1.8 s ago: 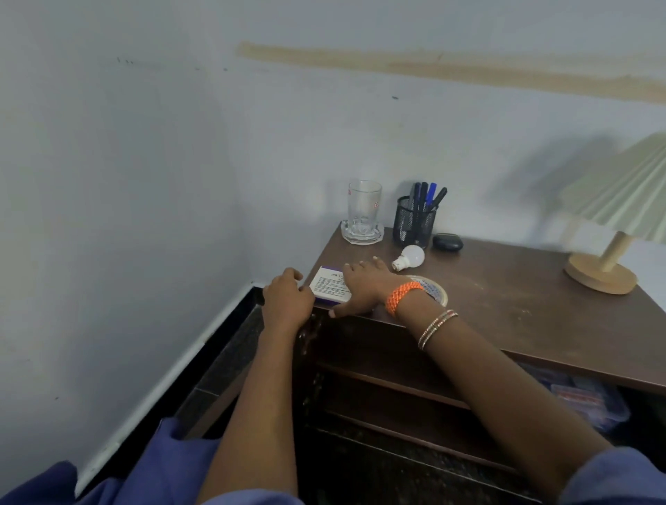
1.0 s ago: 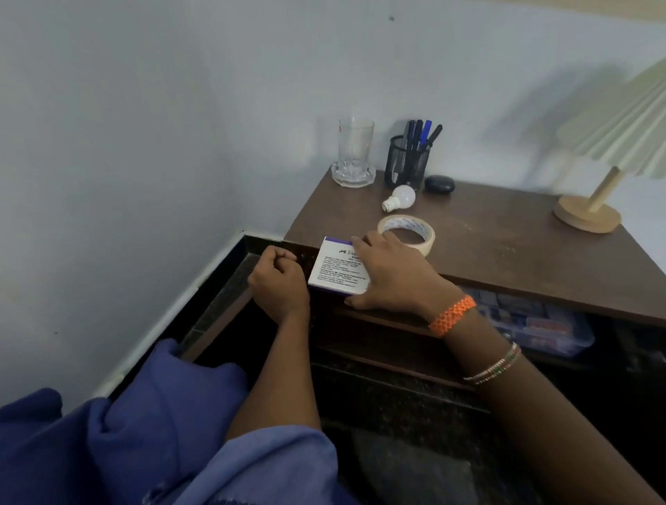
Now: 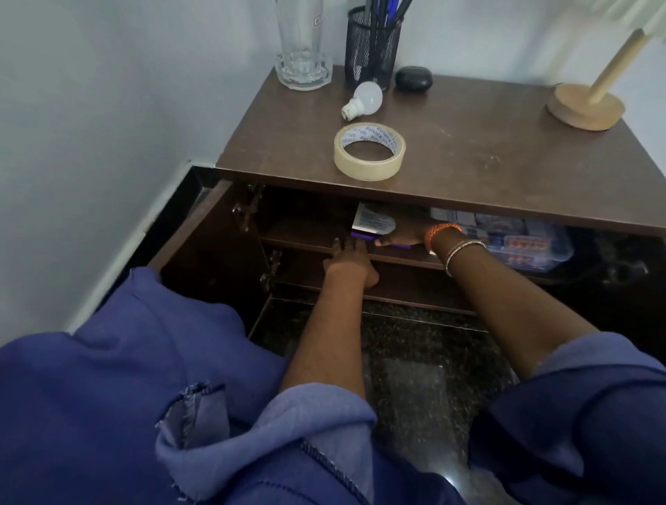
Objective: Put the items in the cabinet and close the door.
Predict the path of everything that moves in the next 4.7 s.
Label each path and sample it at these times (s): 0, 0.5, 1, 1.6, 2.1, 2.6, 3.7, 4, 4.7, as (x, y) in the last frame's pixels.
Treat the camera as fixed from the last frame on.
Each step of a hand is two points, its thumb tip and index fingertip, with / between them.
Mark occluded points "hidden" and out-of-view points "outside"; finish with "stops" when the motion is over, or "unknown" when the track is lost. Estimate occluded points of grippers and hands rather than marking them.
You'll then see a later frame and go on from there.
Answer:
roll of masking tape: (369, 151) (369, 151) (369, 151) (362, 144) (361, 143) (341, 253) (323, 213) (328, 213) (329, 218)
left hand: (365, 275)/(355, 235) (366, 270)/(362, 249) (345, 177)/(347, 199) (327, 170)/(330, 178) (303, 173)/(318, 177) (267, 223)/(281, 213) (294, 258)/(298, 251) (291, 252)/(298, 243) (244, 190)/(254, 187)
right hand: (420, 226)/(420, 202) (379, 238)/(374, 209) (367, 236)/(367, 238) (344, 152)/(346, 151) (348, 152)/(349, 150) (346, 270)/(343, 258) (322, 233)/(320, 225) (325, 233)/(324, 224) (322, 200)/(315, 208)

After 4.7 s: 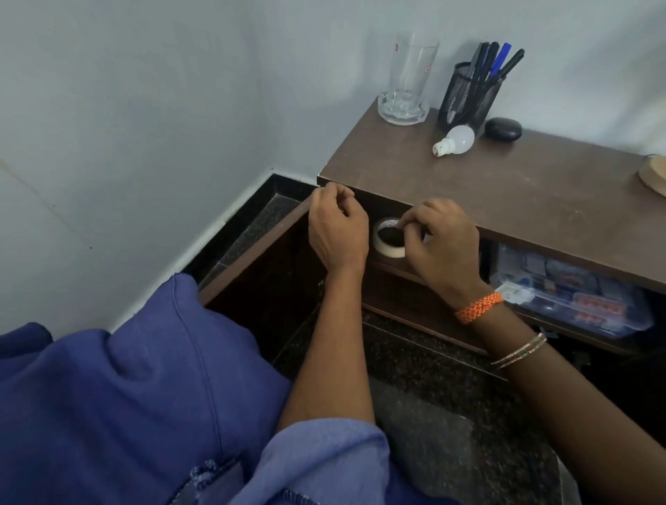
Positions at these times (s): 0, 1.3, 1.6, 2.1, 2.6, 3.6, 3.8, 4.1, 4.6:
white light bulb: (456, 141) (453, 141) (460, 143) (427, 212) (367, 254) (359, 217) stops
left hand: (344, 198)/(352, 198) (377, 174)/(393, 165) (380, 173)/(395, 166) (405, 209)/(411, 227) (342, 261)/(342, 268) (335, 272)/(332, 269) (335, 271)/(332, 269) (348, 274)/(348, 271) (354, 252)/(361, 246)
right hand: (413, 219)/(403, 225) (443, 132)/(462, 127) (447, 135)/(463, 130) (410, 206)/(427, 188) (361, 253)/(372, 239) (357, 218)/(365, 216) (359, 215)/(374, 217) (349, 214)/(363, 213) (366, 235)/(371, 231)

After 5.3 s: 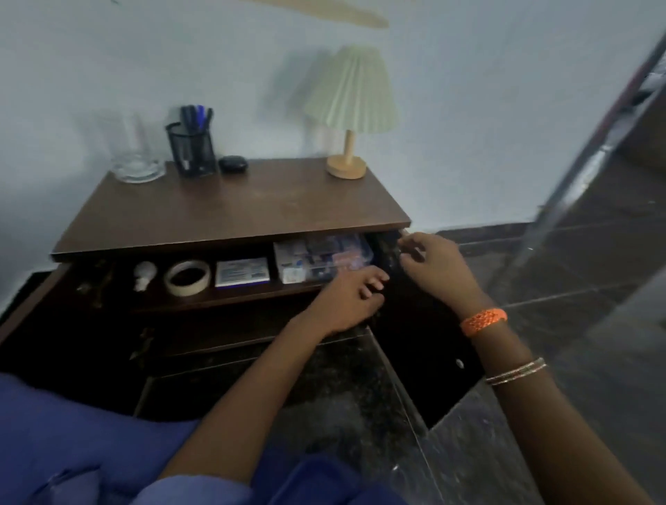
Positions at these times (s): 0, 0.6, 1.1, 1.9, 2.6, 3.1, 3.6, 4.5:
brown cabinet door with metal handle: (429, 338) (407, 342) (345, 293) (347, 280) (335, 284) stops
brown cabinet door with metal handle: (57, 344) (57, 344) (57, 344) (57, 344) (43, 395) (135, 372) (189, 314) (181, 305)
left hand: (379, 297)/(387, 281) (403, 325)/(395, 298) (265, 289)/(270, 285) (238, 279)/(245, 269) outside (108, 415)/(115, 416) (240, 300)/(238, 303) (238, 270)/(234, 268)
right hand: (405, 256)/(399, 246) (413, 297)/(426, 304) (284, 291)/(291, 294) (276, 275)/(295, 271) outside/(42, 336) (80, 366)/(98, 334) (281, 274)/(277, 279) (278, 268)/(283, 272)

